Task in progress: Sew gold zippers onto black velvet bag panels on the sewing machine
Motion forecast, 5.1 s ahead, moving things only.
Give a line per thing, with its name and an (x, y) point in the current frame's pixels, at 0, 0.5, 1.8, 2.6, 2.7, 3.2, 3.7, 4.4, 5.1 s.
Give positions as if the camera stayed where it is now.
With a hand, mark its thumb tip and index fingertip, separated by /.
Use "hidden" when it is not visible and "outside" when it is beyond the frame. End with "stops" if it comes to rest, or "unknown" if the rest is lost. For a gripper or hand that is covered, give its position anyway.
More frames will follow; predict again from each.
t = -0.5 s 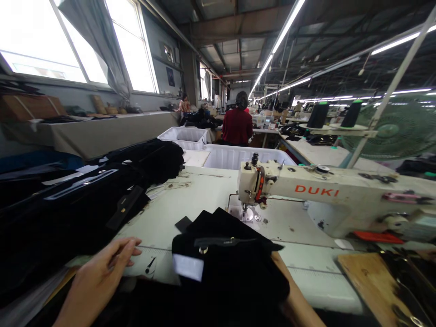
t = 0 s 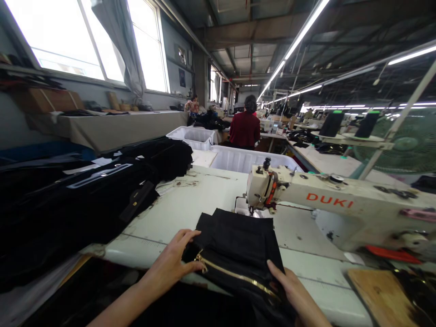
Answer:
black velvet bag piece with gold zipper: (237, 259) (245, 263) (226, 316) (216, 317) (216, 317) (217, 323) (216, 325) (212, 321) (210, 322)
left hand: (201, 262)/(203, 235) (207, 257)/(204, 258) (228, 301)/(212, 313) (214, 286)/(201, 300) (212, 284)/(201, 297) (214, 285)/(207, 294) (216, 286)/(209, 301) (214, 279)/(209, 290) (214, 293)/(206, 279)
right hand: (266, 256)/(258, 264) (282, 262)/(272, 273) (235, 322)/(236, 310) (241, 310)/(246, 315) (241, 310)/(246, 315) (238, 317)/(245, 319) (242, 319)/(246, 326) (238, 324)/outside (237, 316)/(240, 324)

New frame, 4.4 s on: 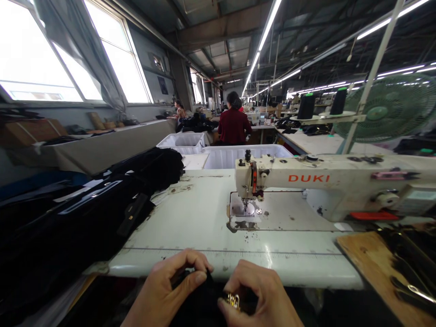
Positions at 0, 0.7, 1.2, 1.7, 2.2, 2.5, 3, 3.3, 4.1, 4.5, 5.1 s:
black velvet bag piece with gold zipper: (208, 304) (206, 306) (208, 308) (216, 319) (210, 309) (214, 293) (205, 295) (223, 284) (230, 281) (223, 285) (209, 303)
left hand: (206, 268)/(203, 279) (207, 280)/(199, 270) (204, 270)/(205, 271) (226, 298)/(224, 287) (212, 262)/(213, 261) (189, 241)/(189, 235) (187, 242)/(187, 247) (201, 233)/(196, 233) (209, 237)/(203, 236) (204, 236)/(200, 241) (209, 279)/(208, 259)
right hand: (233, 303)/(235, 306) (232, 296)/(234, 302) (233, 296)/(235, 300) (231, 305)/(226, 297) (232, 295)/(233, 285) (246, 287)/(249, 284) (262, 296)/(268, 302) (259, 285)/(270, 280) (260, 294)/(273, 283) (264, 297)/(278, 296) (222, 294)/(226, 292)

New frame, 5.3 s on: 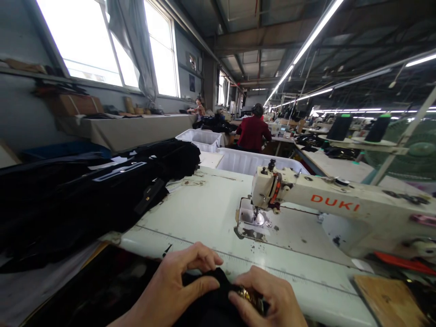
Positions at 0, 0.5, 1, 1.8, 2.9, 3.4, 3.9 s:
black velvet bag piece with gold zipper: (217, 304) (218, 312) (220, 322) (219, 323) outside outside (223, 300)
left hand: (215, 280)/(212, 275) (217, 280)/(219, 284) (222, 286)/(223, 287) (225, 280)/(225, 287) (237, 301)/(240, 297) (232, 281)/(234, 284) (208, 243)/(202, 236)
right hand: (234, 293)/(233, 293) (239, 300)/(238, 307) (244, 306)/(241, 315) (246, 314)/(244, 325) (240, 317)/(246, 314) (244, 318)/(249, 311) outside

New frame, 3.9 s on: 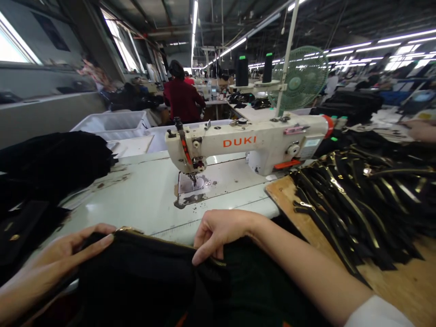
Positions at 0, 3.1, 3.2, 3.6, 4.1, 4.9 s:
black velvet panel with flap and white label: (12, 229) hidden (151, 212) (151, 212) (156, 213) (172, 209)
gold zipper on black tape: hidden (227, 206) (208, 211) (200, 202) (198, 204) (201, 203)
right hand: (196, 267)/(204, 262) (232, 206)/(234, 220) (209, 205)/(212, 218) (207, 194)/(205, 197) (199, 199)/(192, 193) (198, 200)/(194, 193)

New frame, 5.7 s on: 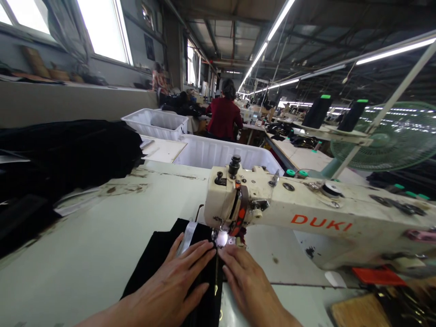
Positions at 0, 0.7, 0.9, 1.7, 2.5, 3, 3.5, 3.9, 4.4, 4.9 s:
black velvet panel with flap and white label: (177, 277) (180, 274) (178, 275) (177, 273) (178, 271) (178, 268) (178, 271) (160, 284) (167, 276) (161, 289)
gold zipper on black tape: (218, 286) (219, 282) (218, 282) (218, 280) (219, 277) (218, 271) (219, 275) (216, 306) (220, 311) (223, 316)
left hand: (203, 283)/(220, 251) (204, 278)/(221, 246) (202, 281)/(220, 249) (201, 281)/(220, 250) (203, 275)/(219, 246) (202, 273)/(218, 242) (205, 284)/(219, 250) outside/(201, 318) outside outside
right hand: (228, 269)/(216, 255) (223, 259)/(216, 242) (223, 259)/(217, 243) (227, 261)/(217, 244) (229, 259)/(215, 242) (231, 255)/(215, 241) (233, 259)/(217, 241) outside unknown

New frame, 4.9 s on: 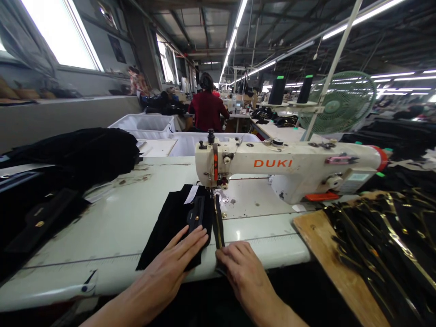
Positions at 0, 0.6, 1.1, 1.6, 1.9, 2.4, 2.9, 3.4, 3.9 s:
black velvet panel with flap and white label: (177, 227) (175, 231) (174, 226) (178, 215) (179, 209) (182, 211) (182, 214) (180, 209) (181, 196)
gold zipper on black tape: (219, 229) (215, 230) (214, 226) (215, 214) (215, 217) (215, 218) (215, 220) (213, 212) (212, 201)
left hand: (180, 259)/(209, 236) (187, 272)/(216, 247) (204, 264)/(221, 241) unknown
right hand: (224, 262)/(212, 256) (220, 267)/(208, 261) (227, 226)/(210, 215) (226, 213)/(211, 204) (224, 202)/(218, 199) (222, 198)/(221, 198) (219, 190)/(220, 191) (221, 220)/(210, 213) (225, 213)/(213, 208)

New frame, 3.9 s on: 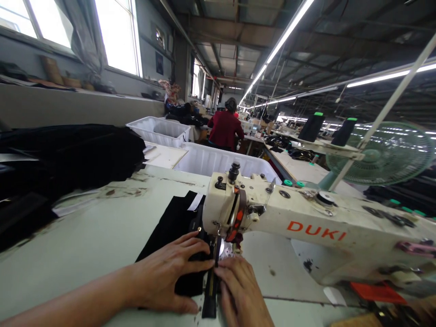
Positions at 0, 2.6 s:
black velvet panel with flap and white label: (174, 241) (259, 273)
gold zipper on black tape: (214, 259) (214, 274)
black velvet panel with flap and white label: (17, 207) (146, 270)
left hand: (196, 318)/(220, 267) (97, 266)/(100, 278)
right hand: (230, 285)/(214, 272) (228, 304)/(222, 293)

